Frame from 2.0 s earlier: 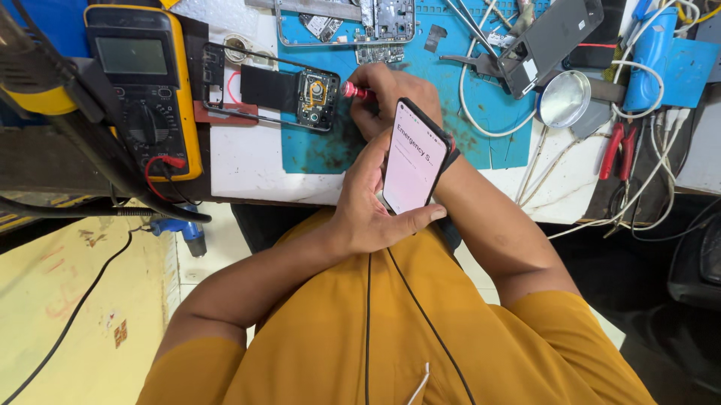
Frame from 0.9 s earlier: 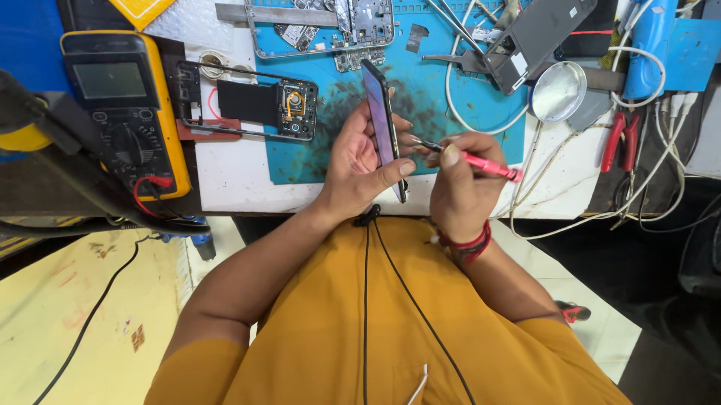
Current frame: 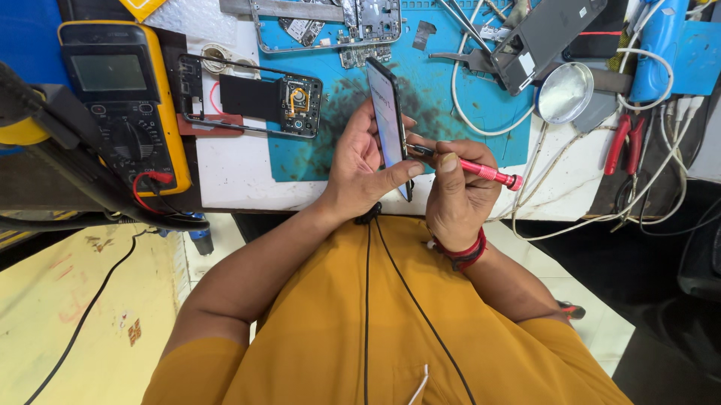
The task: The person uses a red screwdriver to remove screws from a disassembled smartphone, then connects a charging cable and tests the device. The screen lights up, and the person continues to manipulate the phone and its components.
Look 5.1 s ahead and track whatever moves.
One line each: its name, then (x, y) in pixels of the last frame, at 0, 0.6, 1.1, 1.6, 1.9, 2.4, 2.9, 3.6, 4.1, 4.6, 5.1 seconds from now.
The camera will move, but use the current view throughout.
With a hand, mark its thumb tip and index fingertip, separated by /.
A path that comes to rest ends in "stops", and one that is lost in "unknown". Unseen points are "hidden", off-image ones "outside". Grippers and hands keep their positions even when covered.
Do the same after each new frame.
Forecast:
black smartphone with open back: (390, 126) (389, 126) (389, 126) (388, 124) (387, 125) (388, 124) (385, 124) (375, 130) (385, 180) (383, 193) (376, 149)
red precision screwdriver: (469, 166) (468, 166) (469, 165) (467, 165) (467, 164) (467, 164) (465, 162) (451, 202) (443, 213) (445, 218) (448, 186)
left hand: (415, 172)/(394, 97) (416, 171)/(394, 98) (415, 172)/(393, 97) (415, 171)/(390, 93) (414, 171)/(390, 95) (414, 171)/(389, 93) (413, 168)/(390, 96) (395, 179)/(398, 98) (385, 213)/(386, 172) (387, 205)/(379, 198) (384, 144)/(387, 131)
right hand: (449, 159)/(446, 147) (449, 158)/(445, 146) (449, 157)/(445, 146) (446, 156)/(444, 144) (447, 157)/(444, 145) (446, 155)/(445, 143) (445, 154)/(442, 142) (413, 189)/(428, 171) (425, 189)/(429, 194) (424, 204)/(432, 203) (428, 174)/(435, 153)

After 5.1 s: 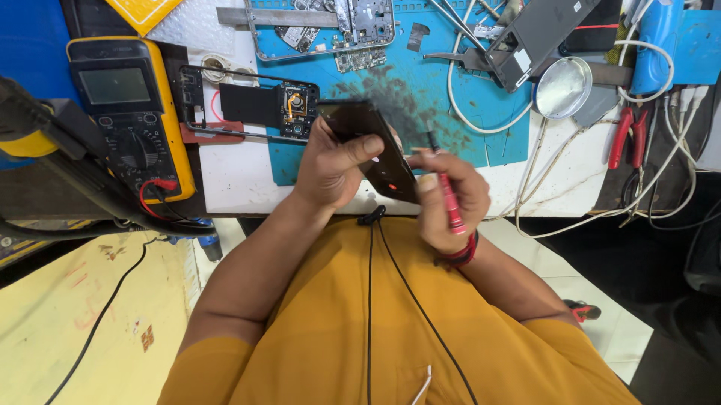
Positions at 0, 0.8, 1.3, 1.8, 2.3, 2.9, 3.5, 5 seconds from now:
black smartphone with open back: (371, 151) (374, 152) (375, 151) (374, 151) (373, 150) (374, 150) (358, 130) (371, 152)
red precision screwdriver: (444, 186) (466, 160) (465, 160) (464, 161) (465, 161) (464, 161) (451, 161) (468, 170)
left hand: (378, 146)/(381, 133) (380, 142)/(381, 130) (379, 140)/(381, 129) (380, 140)/(380, 129) (379, 139)/(379, 128) (381, 139)/(379, 130) (362, 116)/(359, 100) (374, 139)/(377, 128)
right hand: (423, 174)/(430, 153) (455, 155)/(443, 144) (451, 159)/(440, 144) (450, 157)/(439, 145) (446, 157)/(439, 146) (448, 157)/(441, 144) (433, 178)/(445, 151) (444, 166)/(435, 148)

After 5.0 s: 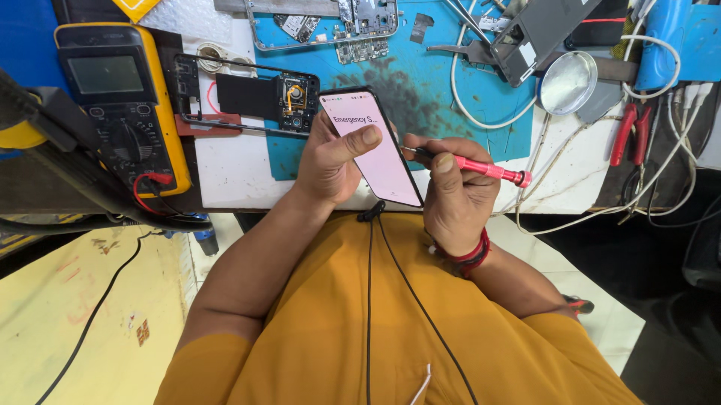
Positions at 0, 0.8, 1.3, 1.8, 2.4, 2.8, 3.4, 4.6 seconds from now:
black smartphone with open back: (371, 146) (370, 148) (371, 148) (389, 160) (400, 176) (401, 177) (385, 162) (387, 178)
red precision screwdriver: (470, 165) (468, 165) (467, 165) (509, 144) (403, 109) (400, 109) (547, 106) (464, 182)
left hand: (373, 133)/(377, 122) (376, 132)/(378, 123) (376, 133)/(378, 124) (405, 152)/(405, 142) (423, 163)/(417, 121) (423, 161)/(420, 142) (392, 141)/(390, 131) (394, 170)/(399, 158)
right hand: (445, 161)/(437, 142) (437, 160)/(433, 145) (436, 162)/(433, 147) (466, 130)/(461, 110) (392, 139)/(405, 111) (378, 139)/(408, 115) (535, 102)/(484, 111) (454, 160)/(433, 148)

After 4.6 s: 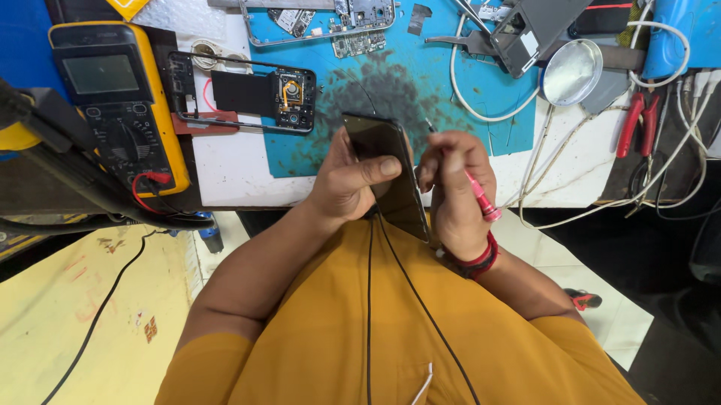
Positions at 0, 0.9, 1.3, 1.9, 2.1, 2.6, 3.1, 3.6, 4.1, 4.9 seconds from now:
black smartphone with open back: (388, 174) (378, 174) (376, 174) (375, 177) (376, 177) (363, 193) stops
red precision screwdriver: (466, 178) (467, 215) (467, 215) (464, 215) (463, 215) (444, 238) (441, 241) (442, 227) (442, 222) (443, 220)
left hand: (395, 167)/(400, 154) (377, 164)/(388, 152) (377, 164)/(384, 154) (371, 165)/(380, 153) (373, 165)/(380, 156) (342, 179)/(353, 172) (343, 182)/(355, 176) (342, 176)/(351, 169) stops
right hand: (456, 155)/(434, 143) (448, 214)/(441, 186) (442, 210)/(437, 190) (439, 209)/(435, 190) (436, 211)/(432, 192) (412, 243)/(410, 218) (402, 237)/(405, 220) (417, 229)/(411, 207) (422, 227)/(416, 204) (428, 226)/(419, 201)

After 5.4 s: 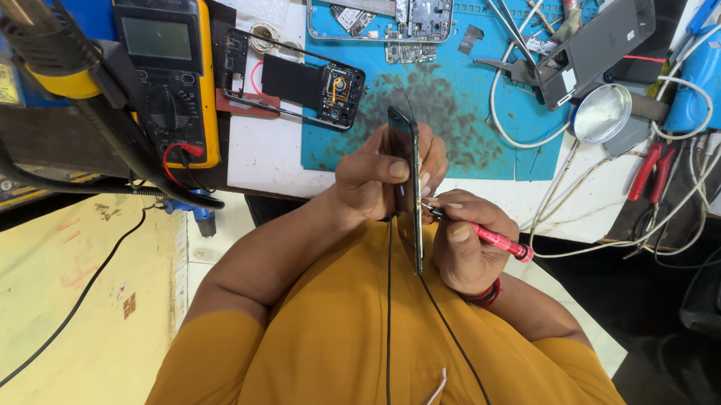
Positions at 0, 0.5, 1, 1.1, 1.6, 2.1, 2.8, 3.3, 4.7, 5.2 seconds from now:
black smartphone with open back: (408, 188) (407, 186) (407, 182) (408, 181) (408, 182) (408, 183) (408, 182) (408, 181) (405, 173) (405, 172)
red precision screwdriver: (478, 230) (476, 232) (466, 244) (464, 245) (465, 244) (467, 244) (473, 241) (475, 240) (483, 232) (484, 230)
right hand: (462, 231)/(456, 210) (454, 230)/(453, 212) (429, 238)/(444, 214) (431, 239)/(444, 216) (432, 243)/(445, 215) (439, 243)/(452, 214) (450, 237)/(458, 209) (447, 237)/(453, 209) (455, 221)/(457, 201) (455, 219)/(459, 200)

